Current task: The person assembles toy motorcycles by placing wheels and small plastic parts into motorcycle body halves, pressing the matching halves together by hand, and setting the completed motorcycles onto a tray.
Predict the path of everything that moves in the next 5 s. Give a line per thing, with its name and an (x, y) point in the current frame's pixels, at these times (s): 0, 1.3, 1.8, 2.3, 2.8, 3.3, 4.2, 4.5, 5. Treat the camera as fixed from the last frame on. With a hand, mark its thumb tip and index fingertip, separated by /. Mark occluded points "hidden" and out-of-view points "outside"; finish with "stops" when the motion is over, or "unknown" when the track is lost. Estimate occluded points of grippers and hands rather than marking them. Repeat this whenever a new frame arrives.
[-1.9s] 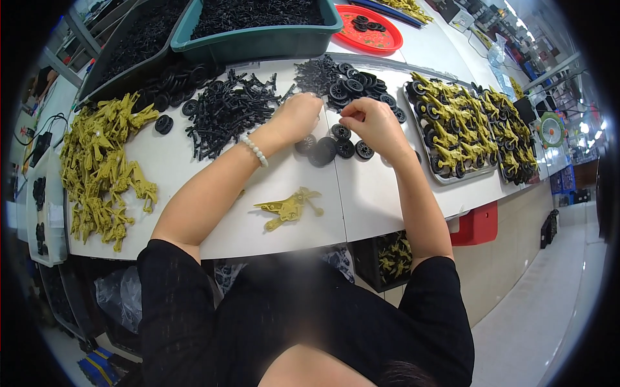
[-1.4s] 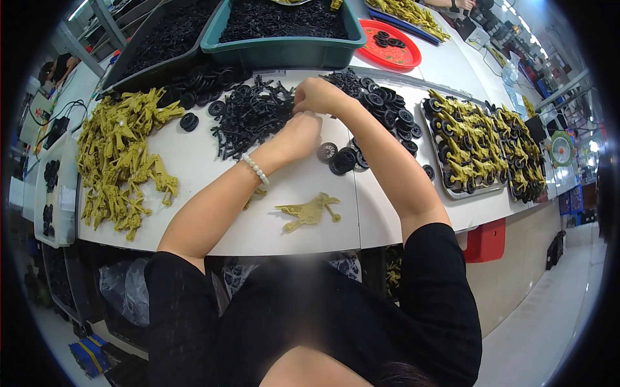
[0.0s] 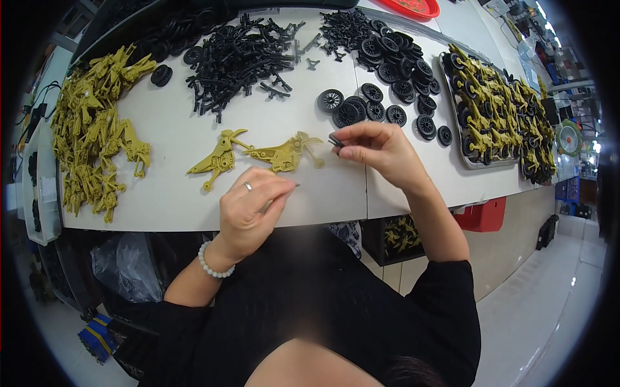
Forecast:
yellow motorcycle body half: (285, 154) (281, 156) (280, 156) (280, 153) (277, 155) (276, 165) (287, 169) (288, 172) (290, 177)
black toy handlebar: (336, 144) (283, 138) (289, 142) (290, 142) (288, 146) (285, 152) (292, 137) (293, 131) (300, 134)
small black kickstand: (295, 185) (277, 173) (271, 172) (267, 167) hidden hidden (287, 203) stops
left hand: (283, 190)/(290, 182) (271, 182)/(273, 176) (267, 178)/(267, 172) (263, 172)/(263, 168) (264, 181)/(266, 174) (273, 200)/(266, 185) (257, 185)/(269, 164) (270, 193)/(273, 169) (271, 194)/(276, 171)
right hand: (339, 153)/(331, 138) (297, 141)/(299, 140) (301, 148)/(304, 139) (301, 149)/(305, 139) (298, 154)/(305, 144) (308, 142)/(307, 132) (311, 139)/(308, 128) (316, 133)/(305, 122) (324, 140)/(315, 125)

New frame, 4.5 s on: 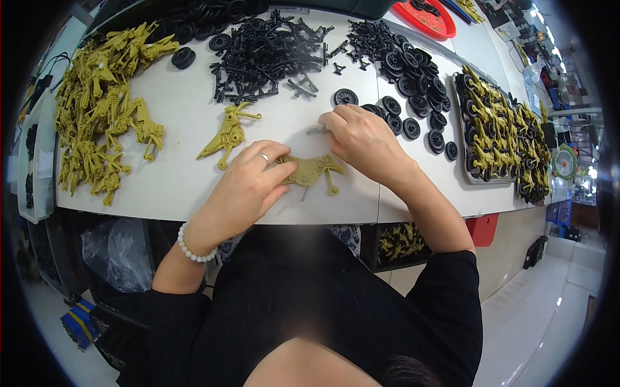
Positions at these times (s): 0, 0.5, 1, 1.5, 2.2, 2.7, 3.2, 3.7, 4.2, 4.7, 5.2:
yellow motorcycle body half: (308, 170) (309, 175) (310, 176) (312, 176) (311, 178) (309, 176) (310, 178) (310, 178) (310, 178) (310, 178) (311, 183)
yellow motorcycle body half: (229, 134) (229, 134) (229, 134) (229, 134) (229, 134) (229, 134) (229, 134) (229, 134) (229, 134) (227, 134) (309, 181)
black toy handlebar: (318, 131) (325, 134) (324, 148) (321, 159) stops
black spoked toy wheel: (371, 113) (371, 113) (371, 113) (371, 113) (371, 113) (371, 113) (367, 116) (345, 194) stops
black spoked toy wheel: (183, 57) (183, 57) (183, 57) (183, 57) (183, 57) (183, 57) (185, 58) (206, 86) (282, 191) (280, 189) hidden
left hand: (286, 190)/(292, 166) (287, 191)/(295, 169) (289, 191)/(297, 170) (291, 190)/(299, 171) (289, 189)/(298, 172) (287, 193)/(294, 168) (181, 67)/(169, 52) (211, 102)/(206, 74) (280, 208)/(283, 179) (229, 150)/(214, 132) (293, 199)/(294, 174)
right hand: (335, 136)/(326, 124) (342, 144)/(336, 128) (342, 151)/(329, 146) (343, 162)/(325, 152) (334, 168)/(324, 154) (353, 139)/(351, 120) (369, 130)/(369, 100) (348, 209)/(338, 173) (345, 212)/(337, 178) (352, 203)/(349, 163) (347, 205)/(349, 158)

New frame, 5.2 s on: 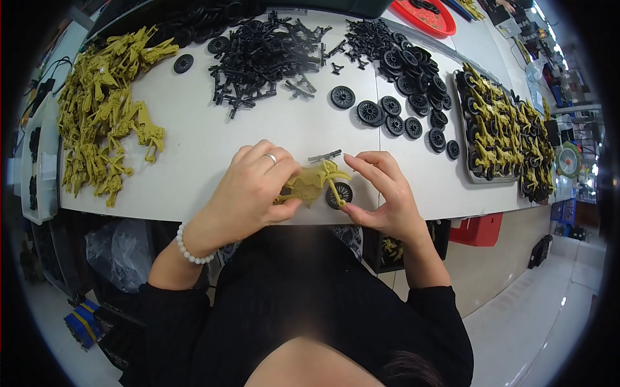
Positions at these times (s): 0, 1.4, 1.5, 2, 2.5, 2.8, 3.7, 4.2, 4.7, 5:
yellow motorcycle body half: (310, 184) (316, 179) (316, 180) (317, 181) (318, 180) (317, 182) (325, 173) (322, 181) (325, 183) (330, 182)
yellow motorcycle body half: (308, 181) (316, 176) (316, 177) (317, 178) (319, 185) (318, 187) (327, 178) (325, 186) (327, 187) (332, 186)
black toy handlebar: (325, 156) (327, 155) (327, 156) (329, 156) (337, 160) (337, 163) (347, 150) (344, 162) (346, 169) (354, 167)
small black kickstand: hidden (312, 201) (312, 202) (315, 202) hidden hidden (336, 191) hidden hidden hidden
black spoked toy wheel: (338, 195) (344, 192) (344, 192) (345, 194) (358, 180) (359, 180) (374, 168) (371, 173) stops
left hand: (292, 199)/(293, 175) (297, 193)/(302, 170) (297, 193)/(303, 170) (303, 195)/(309, 171) (310, 201)/(306, 170) (314, 201)/(310, 180) (312, 190)/(315, 168) (315, 194)/(315, 172) (321, 203)/(320, 174) (324, 203)/(323, 172)
right hand: (347, 205)/(348, 157) (337, 196)/(346, 164) (338, 196)/(346, 164) (336, 181)/(350, 160) (332, 184)/(342, 163) (335, 186)/(342, 163) (346, 173)/(348, 152) (342, 185)/(344, 161) (336, 191)/(340, 162) (341, 187)/(346, 165)

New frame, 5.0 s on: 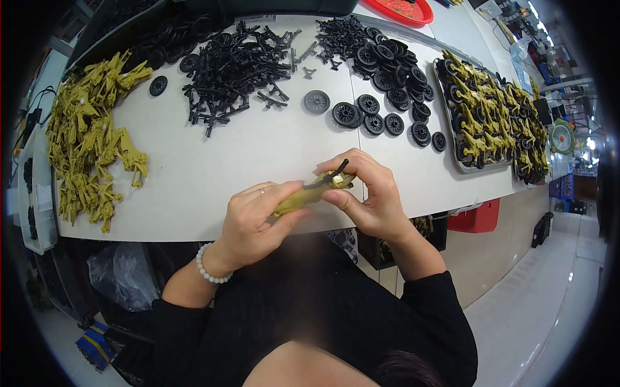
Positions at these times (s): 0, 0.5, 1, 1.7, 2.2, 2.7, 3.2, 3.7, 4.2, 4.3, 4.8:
yellow motorcycle body half: (309, 192) (299, 178) (280, 166) (284, 166) (279, 172) (277, 164) (279, 162) (282, 166) (278, 166) (278, 172) (278, 165)
yellow motorcycle body half: (310, 196) (302, 183) (283, 167) (287, 167) (282, 174) (280, 166) (282, 164) (285, 168) (281, 168) (282, 174) (281, 167)
black toy handlebar: (330, 175) (299, 156) (258, 140) (264, 143) (252, 151) (252, 145) (257, 145) (259, 148) (253, 148) (253, 155) (252, 146)
small black kickstand: hidden (317, 205) (306, 188) hidden hidden hidden hidden hidden hidden hidden hidden
black spoked toy wheel: (346, 185) (343, 174) (315, 145) (313, 140) (315, 146) (311, 141) (311, 138) (315, 140) (312, 138) (316, 143) (311, 135)
black spoked toy wheel: hidden (287, 215) (281, 204) (285, 209) (291, 205) (290, 203) (291, 210) (295, 212) (294, 205) stops
left hand: (306, 213)/(301, 182) (306, 195)/(301, 192) (268, 169)/(283, 164) (275, 165)/(291, 169) (279, 178)/(283, 166) (272, 175)/(284, 165) (273, 171)/(289, 166) (292, 181)/(299, 172) (290, 180)/(294, 167) (293, 183)/(293, 167) (288, 176)/(292, 161)
right hand: (319, 196)/(323, 172) (310, 186)/(312, 156) (299, 201)/(305, 180) (316, 190)/(307, 171) (301, 197)/(306, 175) (298, 197)/(301, 174) (308, 187)/(307, 168) (312, 184)/(309, 168) (305, 192)/(306, 169) (305, 191)/(306, 167) (313, 175)/(304, 162)

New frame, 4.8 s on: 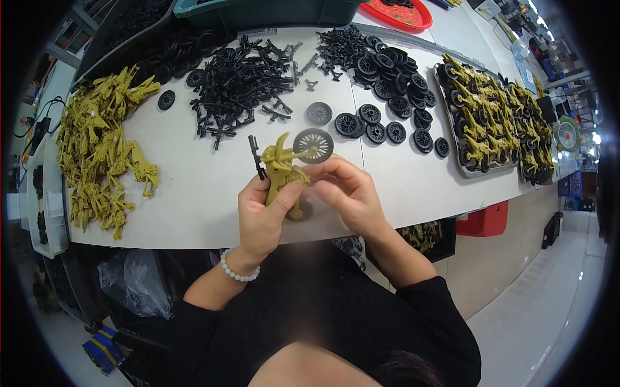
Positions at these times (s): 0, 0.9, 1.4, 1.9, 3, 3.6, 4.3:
yellow motorcycle body half: (282, 175) (355, 179) (483, 126) hidden hidden hidden hidden
yellow motorcycle body half: (285, 177) (356, 185) (482, 129) hidden hidden hidden hidden
black toy handlebar: (257, 158) (368, 158) hidden hidden hidden hidden hidden
yellow motorcycle body half: hidden hidden hidden hidden (258, 175) (295, 184) (311, 188)
yellow motorcycle body half: hidden hidden hidden hidden (240, 181) (277, 169) (255, 175)
left hand: (292, 186)/(296, 171) (326, 217)/(324, 187) (288, 201)/(290, 181) (186, 167)/(168, 151) (213, 191)/(235, 166) (285, 186)/(285, 170) (245, 173)/(255, 166)
right hand: (316, 185)/(307, 172) (391, 177)/(387, 156) (490, 117)/(490, 115) (343, 141)/(340, 127) (283, 172)/(267, 155) (299, 205)/(301, 177) (339, 183)/(343, 179)

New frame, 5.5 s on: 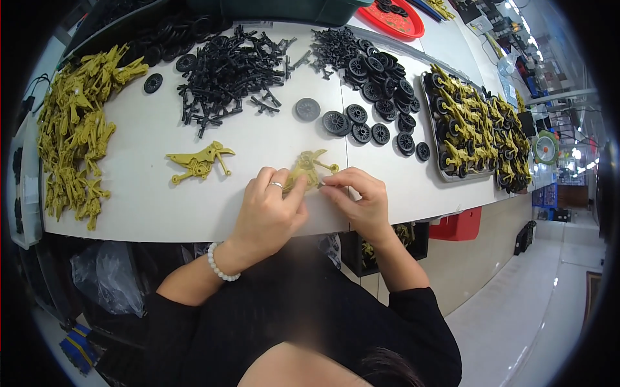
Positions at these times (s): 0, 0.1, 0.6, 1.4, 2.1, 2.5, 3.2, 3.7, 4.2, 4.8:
yellow motorcycle body half: (305, 171) (305, 173) (307, 172) (307, 173) (302, 183) (298, 184) stops
small black kickstand: (322, 184) (320, 185) (320, 189) (310, 197) (299, 206) stops
black spoked toy wheel: (307, 109) (307, 109) (307, 109) (307, 109) (312, 112) (331, 194) (328, 194) (327, 195) stops
black spoked toy wheel: (153, 83) (153, 83) (153, 83) (153, 83) (153, 83) (153, 83) (194, 115) (271, 201) (265, 202) (270, 200)
black toy handlebar: (264, 105) (264, 105) (264, 105) (264, 105) (264, 105) (264, 105) (264, 105) (264, 105) (264, 105) (295, 148)
left hand: (297, 202)/(302, 177) (297, 204)/(303, 178) (301, 204)/(304, 181) (300, 205)/(303, 183) (278, 204)/(284, 175) (196, 176)/(190, 146) (203, 133)/(200, 106) (268, 218)/(273, 192) (268, 215)/(264, 178) (280, 214)/(285, 192)
right hand: (326, 188)/(325, 178) (324, 189)/(324, 181) (327, 192)/(325, 183) (325, 195)/(324, 181) (315, 128)/(312, 99) (338, 209)/(330, 181) (333, 209)/(328, 180) (331, 210)/(327, 183) (292, 137)/(295, 116) (295, 146)/(294, 142)

